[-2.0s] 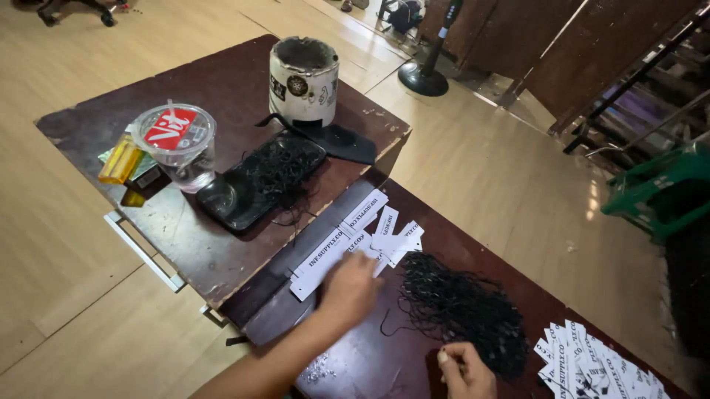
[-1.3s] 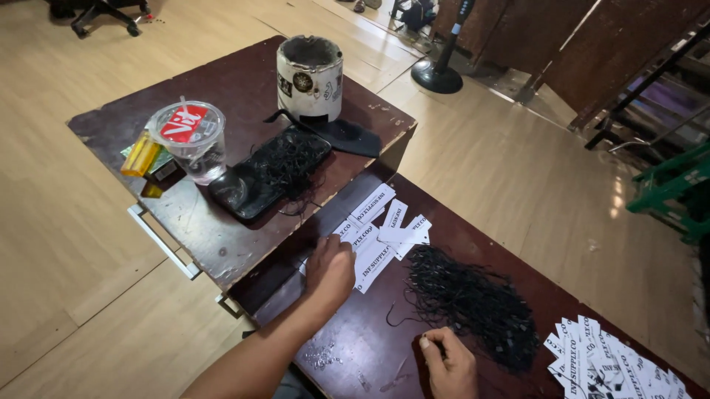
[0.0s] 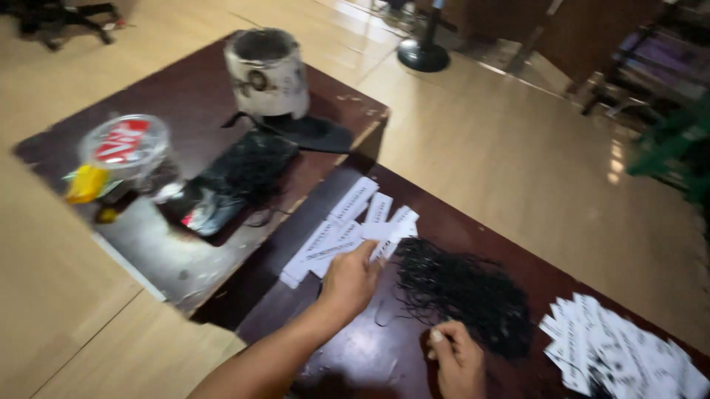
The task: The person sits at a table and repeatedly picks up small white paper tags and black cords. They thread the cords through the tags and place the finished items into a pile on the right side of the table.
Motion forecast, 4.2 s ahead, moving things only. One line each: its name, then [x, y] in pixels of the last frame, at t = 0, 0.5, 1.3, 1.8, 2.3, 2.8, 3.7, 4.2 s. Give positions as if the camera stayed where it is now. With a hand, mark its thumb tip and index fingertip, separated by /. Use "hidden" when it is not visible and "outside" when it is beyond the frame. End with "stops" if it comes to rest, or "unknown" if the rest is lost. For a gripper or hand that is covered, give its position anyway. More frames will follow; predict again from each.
white paper tag: [382, 237] [455, 328] [454, 313] [424, 347] [433, 342] [435, 344] [486, 319] [513, 315]
thin black cord: [442, 335] [482, 327] [465, 339] [462, 329] [462, 323] [464, 326] [454, 318] [466, 325]
left hand: [380, 261]/[381, 246] [448, 325]/[461, 321] [443, 292]/[450, 283] [464, 317]/[458, 325] [454, 319]/[458, 327] [458, 321]/[452, 326] [433, 263]/[434, 274] [453, 307]/[446, 302]
right hand: [437, 333]/[433, 338] [484, 328]/[480, 324] [471, 331]/[464, 334] [467, 334]/[464, 337] [466, 329]/[461, 335] [467, 332]/[461, 333] [471, 328]/[463, 333] [491, 330]/[486, 338]

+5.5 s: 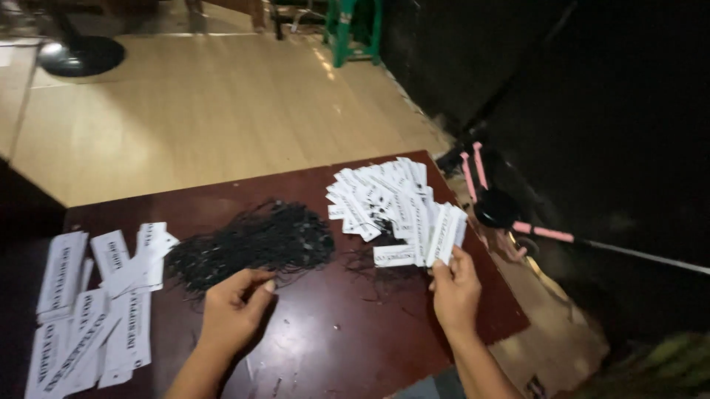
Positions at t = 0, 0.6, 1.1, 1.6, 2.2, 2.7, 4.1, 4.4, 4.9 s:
thin black cord: hidden hidden hidden [273, 281] [257, 287] [265, 283] [271, 285] [280, 295] [275, 284]
left hand: [270, 286]/[273, 280] [271, 286]/[274, 281] [275, 287]/[280, 276] [268, 276]/[271, 263] [235, 271]/[244, 261] [252, 276]/[256, 267] [257, 269]/[260, 266] [274, 282]/[274, 282] [267, 280]/[269, 275]
right hand: [439, 262]/[446, 246] [443, 258]/[464, 242] [379, 274]/[375, 259] [282, 279]/[275, 271] [273, 294]/[258, 282] [273, 284]/[283, 288] [284, 279]/[275, 281] [276, 298]/[267, 267] [287, 279]/[281, 272]

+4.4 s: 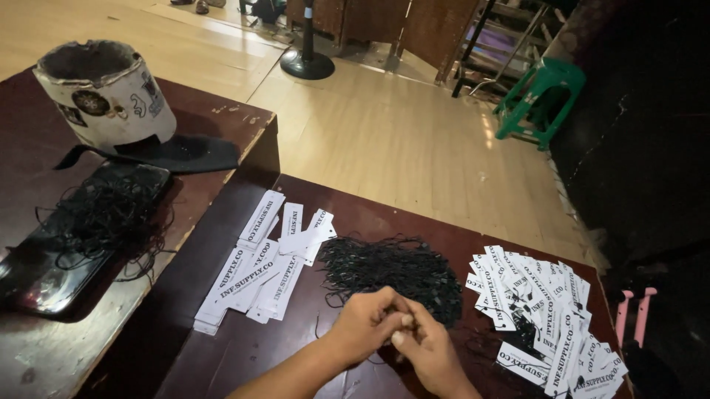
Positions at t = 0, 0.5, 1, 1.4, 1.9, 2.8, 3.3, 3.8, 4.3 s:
white paper tag: hidden hidden hidden hidden [222, 290] [232, 277] [309, 259] [390, 284] [396, 309]
thin black cord: [399, 330] [400, 318] [400, 322] [391, 328] [371, 333] [376, 325] [384, 326] [399, 314] [416, 322]
left hand: [403, 317]/[402, 316] [397, 311]/[401, 308] [402, 313]/[410, 297] [388, 299]/[385, 282] [259, 282]/[255, 274] [261, 271]/[260, 256] [300, 282]/[302, 270] [381, 295]/[392, 276] [406, 294]/[417, 288]
right hand: [395, 331]/[394, 297] [411, 319]/[408, 310] [401, 323]/[399, 328] [398, 320]/[394, 329] [375, 326]/[373, 333] [382, 317]/[379, 324] [390, 315]/[387, 321] [410, 302]/[403, 304] [430, 299]/[425, 304]

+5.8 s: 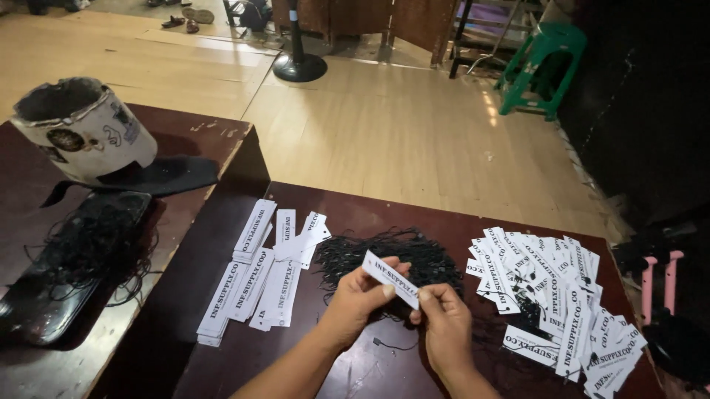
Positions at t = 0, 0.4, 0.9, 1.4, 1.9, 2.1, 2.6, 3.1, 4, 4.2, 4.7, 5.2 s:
white paper tag: [392, 279] [379, 289] [386, 305] [388, 313] [389, 320] [388, 321] [379, 327] [384, 325] [385, 329] [390, 327] [400, 337] [400, 337]
thin black cord: [404, 330] [398, 325] [409, 318] [408, 314] [404, 316] [403, 315] [398, 309] [400, 307] [403, 302] stops
left hand: [396, 289]/[397, 263] [380, 275]/[389, 257] [388, 293]/[405, 277] [393, 307]/[413, 287] [400, 293]/[410, 294] [401, 291]/[409, 297] [398, 294]/[394, 301] stops
right hand: [422, 291]/[421, 298] [408, 302]/[406, 314] [419, 293]/[417, 296] [414, 295]/[412, 300] [413, 295]/[412, 302] [410, 295]/[410, 304] [405, 301]/[403, 309] [404, 299]/[404, 307] [408, 298]/[405, 302] stops

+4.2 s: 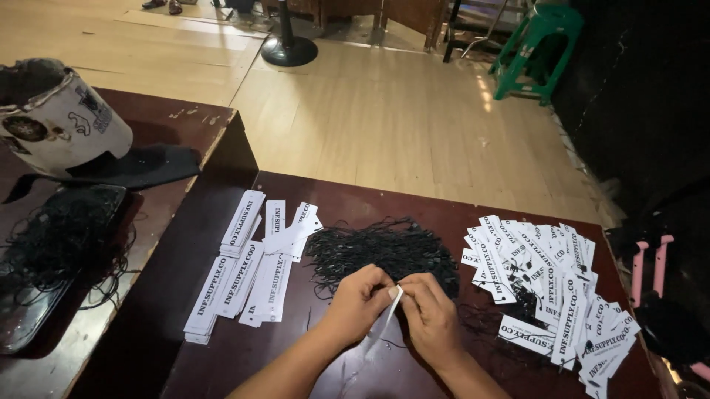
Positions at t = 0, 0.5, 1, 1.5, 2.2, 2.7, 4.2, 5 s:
white paper tag: [383, 321] [393, 332] [393, 331] [394, 332] [388, 332] [381, 332] [422, 262] [454, 252]
thin black cord: [398, 295] [397, 294] [394, 294] [393, 292] [389, 289] [382, 289] [386, 292] [416, 299]
left hand: [396, 290]/[389, 296] [394, 288]/[387, 298] [391, 291]/[388, 297] [388, 284]/[386, 293] [384, 280]/[382, 290] [369, 264]/[367, 273] [367, 265]/[355, 279] [395, 305]/[397, 308]
right hand: [404, 291]/[400, 295] [406, 294]/[397, 296] [402, 292]/[397, 295] [402, 296]/[394, 287] [407, 301]/[393, 291] [401, 300]/[395, 299] [413, 287]/[410, 296] [440, 272]/[433, 280]

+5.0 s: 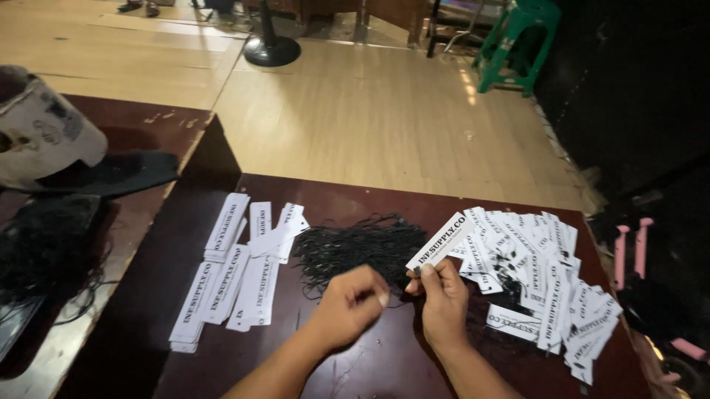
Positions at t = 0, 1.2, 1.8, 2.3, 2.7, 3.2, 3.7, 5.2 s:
white paper tag: [439, 244] [551, 259] [555, 273] stops
thin black cord: [404, 293] [512, 309] hidden hidden hidden hidden hidden hidden
thin black cord: hidden hidden hidden [418, 294] [425, 288] [405, 291] [436, 286] [377, 331]
left hand: [382, 300]/[384, 302] [374, 284]/[374, 293] [377, 286]/[382, 284] [377, 288]/[382, 286] [377, 289]/[382, 286] [393, 311]/[400, 270] [387, 294]/[391, 296] [382, 293]/[390, 277]
right hand: [426, 265]/[420, 273] [565, 253]/[577, 263] [437, 293]/[434, 298] [423, 299]/[434, 302] [430, 286]/[437, 293] [412, 295]/[410, 297] [476, 267]/[479, 258] [390, 299]/[389, 306]

